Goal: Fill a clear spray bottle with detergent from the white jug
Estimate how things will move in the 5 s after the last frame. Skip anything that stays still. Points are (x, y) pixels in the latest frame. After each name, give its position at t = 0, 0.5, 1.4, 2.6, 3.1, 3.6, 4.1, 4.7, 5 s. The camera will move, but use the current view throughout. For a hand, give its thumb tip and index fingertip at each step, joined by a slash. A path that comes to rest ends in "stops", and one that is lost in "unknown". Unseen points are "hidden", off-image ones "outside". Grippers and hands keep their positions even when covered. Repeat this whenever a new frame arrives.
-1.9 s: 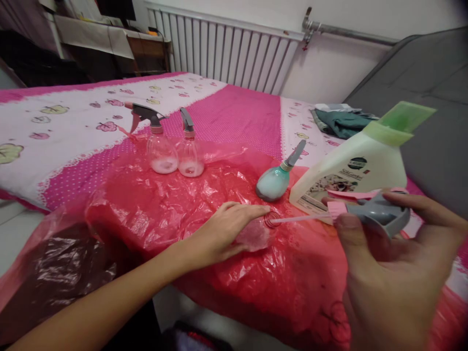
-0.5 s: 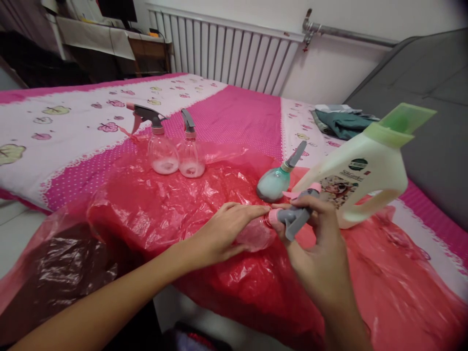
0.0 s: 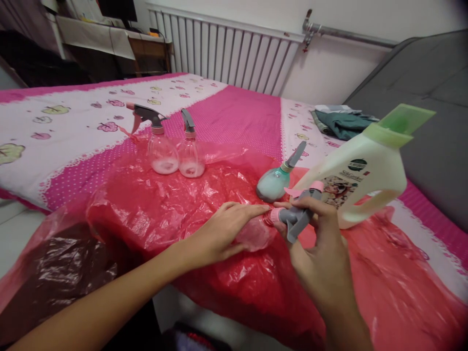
gray and pink trigger spray head: (297, 215) (293, 211) (296, 213) (295, 212) (289, 210) (293, 210) (288, 206) (289, 210) (286, 211)
left hand: (255, 244)/(273, 213) (256, 244)/(273, 214) (255, 243)/(276, 216) (253, 243)/(273, 214) (255, 242)/(274, 212) (254, 242)/(275, 213) (253, 243)/(274, 215) (254, 244)/(274, 216) (254, 243)/(268, 204)
right hand: (288, 230)/(288, 206) (282, 223)/(282, 201) (284, 229)/(280, 201) (282, 228)/(283, 202) (280, 223)/(292, 180) (277, 223)/(294, 181) (272, 219)/(288, 180) (270, 220)/(293, 189) (266, 220)/(290, 193)

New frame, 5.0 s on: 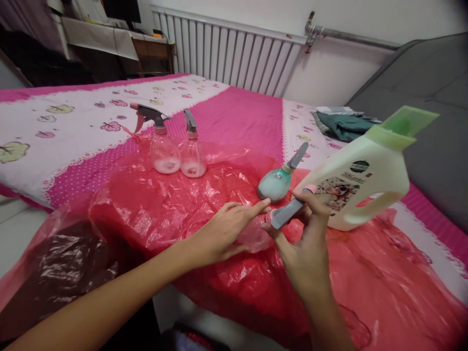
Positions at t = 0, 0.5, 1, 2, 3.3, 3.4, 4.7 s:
clear pink spray bottle body: (254, 235) (255, 235) (254, 232) (266, 225) (261, 227) (262, 227) (252, 215)
gray and pink trigger spray head: (287, 212) (283, 209) (280, 204) (274, 179) (275, 186) (276, 186) (257, 175)
left hand: (254, 243)/(269, 204) (251, 240)/(276, 207) (258, 244)/(274, 203) (269, 200)/(270, 186) (270, 204)/(275, 195) (272, 201)/(277, 195) (254, 191)/(256, 181)
right hand: (267, 220)/(292, 193) (266, 215)/(285, 195) (265, 207)/(281, 190) (276, 196)/(294, 161) (283, 192)/(272, 191) (283, 195)/(270, 193) (241, 226)/(249, 194)

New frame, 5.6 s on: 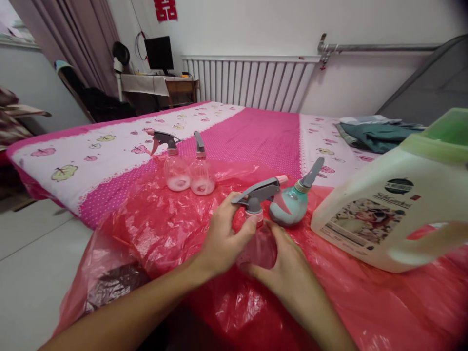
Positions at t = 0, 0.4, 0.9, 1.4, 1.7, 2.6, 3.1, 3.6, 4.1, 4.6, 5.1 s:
clear pink spray bottle body: (257, 248) (258, 250) (260, 251) (259, 250) (258, 253) (260, 257) (260, 258) (260, 258) (260, 263) stops
gray and pink trigger spray head: (260, 194) (260, 198) (266, 200) (266, 198) (267, 201) (274, 206) (275, 208) (278, 211) (264, 221) (269, 221) (274, 220)
left hand: (257, 212)/(259, 207) (265, 219)/(260, 212) (268, 220)/(268, 217) (266, 215)/(272, 215) (268, 218)/(272, 220) (272, 223)/(276, 223) (278, 229)/(277, 222) (280, 228)/(275, 219) (280, 230)/(265, 228) (287, 246)/(271, 232) (285, 246)/(279, 224)
right hand: (246, 260)/(258, 221) (246, 258)/(255, 219) (246, 260)/(254, 225) (245, 262)/(253, 227) (250, 250)/(263, 217) (299, 217)/(291, 214) (294, 217)/(290, 208) (309, 216)/(299, 238) (262, 231)/(274, 226) (250, 230)/(278, 213) (266, 225)/(285, 228)

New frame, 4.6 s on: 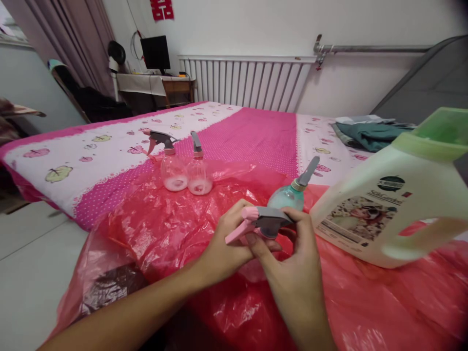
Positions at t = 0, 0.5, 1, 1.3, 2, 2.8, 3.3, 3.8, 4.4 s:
gray and pink trigger spray head: (265, 219) (270, 219) (273, 208) (273, 208) (273, 208) (270, 203) (273, 204) (276, 204) (278, 205)
left hand: (282, 244)/(267, 231) (281, 244)/(275, 222) (265, 229)/(250, 184) (272, 235)/(253, 185) (260, 223)/(264, 216) (262, 223)/(265, 217) (260, 221)/(266, 221) (259, 222)/(260, 211) (259, 221)/(264, 218)
right hand: (246, 228)/(273, 212) (262, 224)/(281, 226) (281, 220)/(282, 226) (273, 223)/(280, 225) (293, 221)/(281, 224) (273, 221)/(270, 217) (268, 221)/(260, 210) stops

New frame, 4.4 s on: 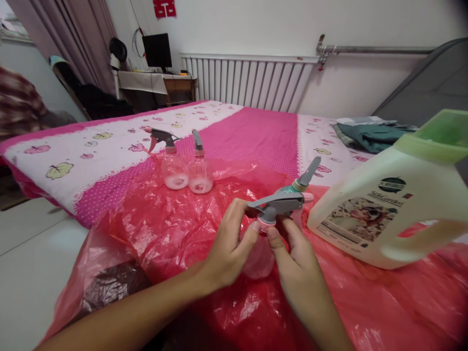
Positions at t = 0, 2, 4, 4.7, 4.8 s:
clear pink spray bottle body: (259, 256) (259, 252) (268, 252) (260, 247) (260, 248)
gray and pink trigger spray head: (279, 205) (448, 242) hidden (290, 210) (290, 211)
left hand: (260, 220)/(265, 217) (277, 235)/(273, 225) (295, 270)/(285, 238) (281, 250)/(280, 230) (280, 254)/(279, 233)
right hand: (267, 221)/(260, 210) (426, 239)/(397, 226) unknown

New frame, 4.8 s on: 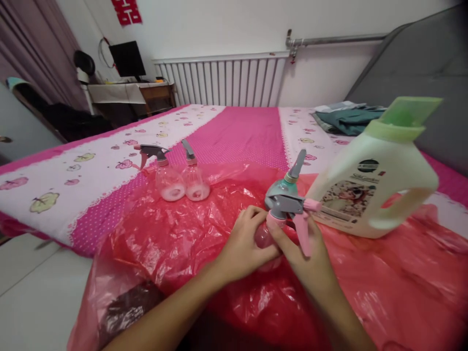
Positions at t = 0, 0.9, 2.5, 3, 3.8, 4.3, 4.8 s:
clear pink spray bottle body: (266, 243) (264, 238) hidden (257, 223) (277, 228) stops
gray and pink trigger spray head: (287, 205) (283, 202) (276, 184) (284, 184) (317, 192) (308, 193) (315, 194)
left hand: (285, 245)/(280, 226) (275, 251)/(267, 215) (269, 223)/(266, 208) (273, 229)/(266, 212) (286, 241)/(273, 209) stops
right hand: (267, 219)/(274, 206) (269, 216)/(270, 208) (264, 193)/(276, 193) (270, 194)/(275, 194) (291, 200)/(295, 194) (285, 201)/(289, 199) (289, 199)/(292, 192)

